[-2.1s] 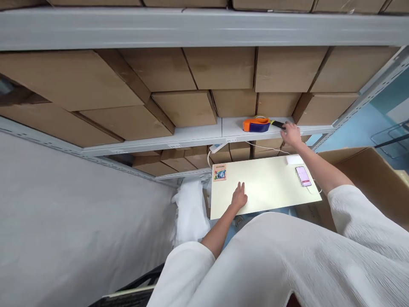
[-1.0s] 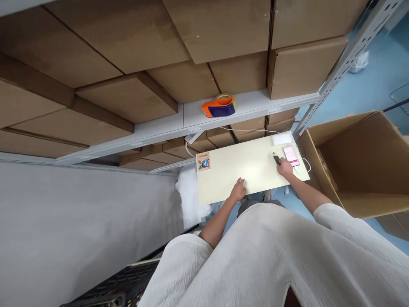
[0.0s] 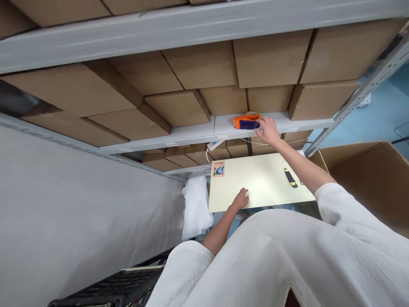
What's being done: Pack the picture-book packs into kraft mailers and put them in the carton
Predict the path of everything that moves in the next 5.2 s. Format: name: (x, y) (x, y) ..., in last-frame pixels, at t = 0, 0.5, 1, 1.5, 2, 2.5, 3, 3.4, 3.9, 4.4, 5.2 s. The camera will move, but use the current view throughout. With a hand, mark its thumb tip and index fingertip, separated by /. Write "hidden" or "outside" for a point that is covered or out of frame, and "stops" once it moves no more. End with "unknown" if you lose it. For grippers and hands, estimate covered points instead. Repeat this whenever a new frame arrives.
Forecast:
orange and blue tape dispenser: (247, 122) (246, 124) (274, 171) (278, 176) stops
translucent white wrapping sheet: hidden hidden hidden hidden hidden hidden hidden hidden hidden (208, 205) (200, 209)
left hand: (247, 198)/(249, 190) (245, 196)/(247, 188) (251, 196)/(253, 191) (250, 197)/(251, 193) (242, 198)/(242, 192) (209, 218)/(207, 211) (194, 227)/(192, 221) (198, 219)/(195, 215) (207, 213)/(205, 210) (208, 211)/(206, 208) (198, 213)/(197, 209)
right hand: (256, 130)/(256, 123) (253, 131)/(253, 127) (274, 178)/(275, 176) (276, 184)/(277, 181) (264, 178)/(264, 175) (220, 195)/(220, 193) (195, 204)/(195, 204) (195, 197)/(197, 197) (204, 201)/(204, 201) (207, 207)/(205, 206) (197, 211)/(196, 210)

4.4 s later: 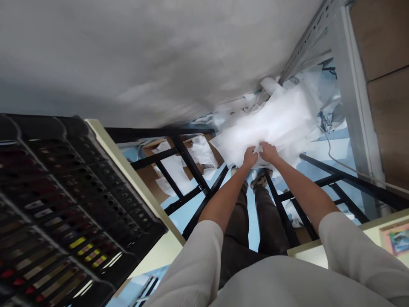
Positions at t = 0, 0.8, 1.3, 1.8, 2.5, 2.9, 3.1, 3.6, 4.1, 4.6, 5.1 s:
translucent white wrapping sheet: (261, 147) (257, 147) (255, 151) (257, 151) (276, 170) (335, 215) outside (357, 278) (338, 266) (332, 258) (332, 258)
left hand: (255, 153)/(256, 146) (252, 150)/(256, 145) (248, 151)/(250, 143) (250, 151)/(255, 143) (293, 166)/(294, 168) (339, 233)/(342, 231) (360, 273)/(371, 272) (342, 273)/(340, 270) (328, 270)/(334, 260) (320, 263)/(326, 251) (337, 241)/(364, 230)
right hand: (260, 152)/(259, 144) (255, 150)/(254, 143) (256, 147)/(253, 148) (259, 145)/(257, 146) (292, 157)/(288, 148) (393, 226)/(374, 205) outside outside/(354, 293) (341, 298)/(341, 277) (333, 291)/(332, 273) (364, 257)/(361, 242)

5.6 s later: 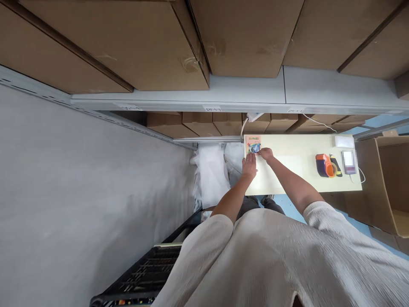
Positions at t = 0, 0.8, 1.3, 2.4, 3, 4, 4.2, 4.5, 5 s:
small pink picture-book pack: (254, 145) (259, 143) (283, 164) (282, 169) (281, 167) (278, 166) (271, 166) stops
translucent white wrapping sheet: (272, 173) (272, 173) (272, 173) (282, 173) (280, 169) (277, 168) (269, 168) stops
left hand: (257, 170)/(255, 153) (256, 170)/(256, 154) (254, 170)/(258, 162) (279, 191)/(284, 177) (275, 183)/(281, 172) (282, 173)/(279, 171) (267, 172)/(268, 170) (261, 172)/(262, 171) unknown
right hand: (258, 153)/(258, 152) (265, 151)/(265, 149) (287, 171)/(288, 170) (294, 175)/(297, 172) (286, 174)/(282, 169) (285, 164)/(284, 172) (278, 168)/(276, 172) (275, 175)/(274, 175) (276, 175)/(274, 173)

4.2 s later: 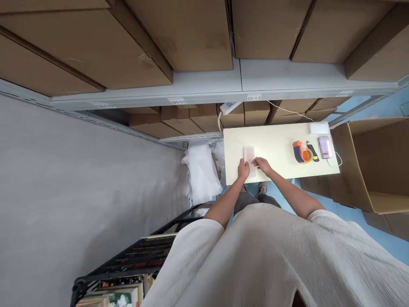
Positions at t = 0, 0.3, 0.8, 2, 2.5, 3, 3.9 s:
black and yellow utility knife: (313, 151) (313, 151) (313, 151) (309, 150) (307, 149) (309, 139) (247, 156)
right hand: (254, 158)/(254, 163) (254, 165)/(253, 166) (255, 165)/(254, 164) (311, 160)/(310, 156) (310, 158)/(309, 154) (308, 146)/(306, 143) (249, 159)/(250, 161)

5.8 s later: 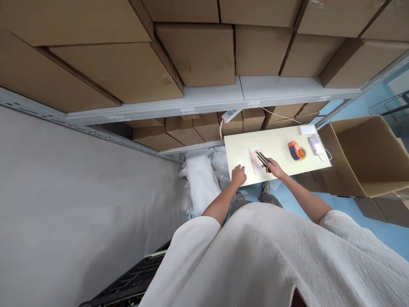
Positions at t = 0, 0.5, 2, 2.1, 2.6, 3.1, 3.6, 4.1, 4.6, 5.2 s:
black and yellow utility knife: (263, 159) (302, 98) (310, 85) stops
small pink picture-book pack: (257, 159) (257, 159) (258, 159) (258, 158) (257, 157) (246, 159) (244, 160) (241, 156) (235, 147) (234, 146)
translucent white wrapping sheet: (256, 161) (256, 161) (257, 161) (257, 160) (256, 159) (247, 162) (246, 163) (241, 159) (236, 149) (235, 148)
left hand: (243, 175)/(245, 168) (257, 167)/(259, 163) (239, 178)/(240, 169) (238, 178)/(240, 170) (237, 179)/(239, 171) (241, 164)/(242, 160) (240, 171)/(241, 165) (238, 170)/(239, 164) (236, 163)/(236, 156) (237, 162)/(236, 154)
right hand: (264, 160)/(264, 162) (306, 103)/(305, 100) (260, 164)/(266, 162) (260, 165)/(267, 161) (260, 166)/(263, 162) (249, 161)/(252, 165) (254, 167)/(253, 164) (250, 163)/(250, 158) (242, 151)/(243, 148) (247, 152)/(246, 152)

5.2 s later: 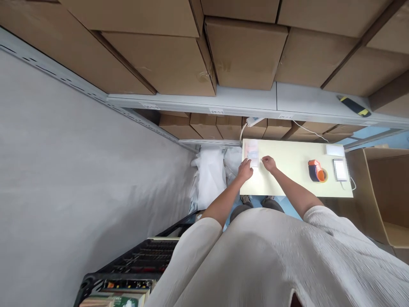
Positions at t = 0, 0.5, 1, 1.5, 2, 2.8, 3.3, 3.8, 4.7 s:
flat kraft mailer with white labels: hidden hidden hidden outside outside outside outside outside (283, 178)
left hand: (251, 169)/(251, 160) (255, 177)/(254, 167) (253, 219)/(247, 207) outside outside outside unknown
right hand: (263, 161)/(262, 160) (274, 170)/(271, 169) (268, 193)/(265, 193) (223, 267)/(218, 266) outside outside unknown

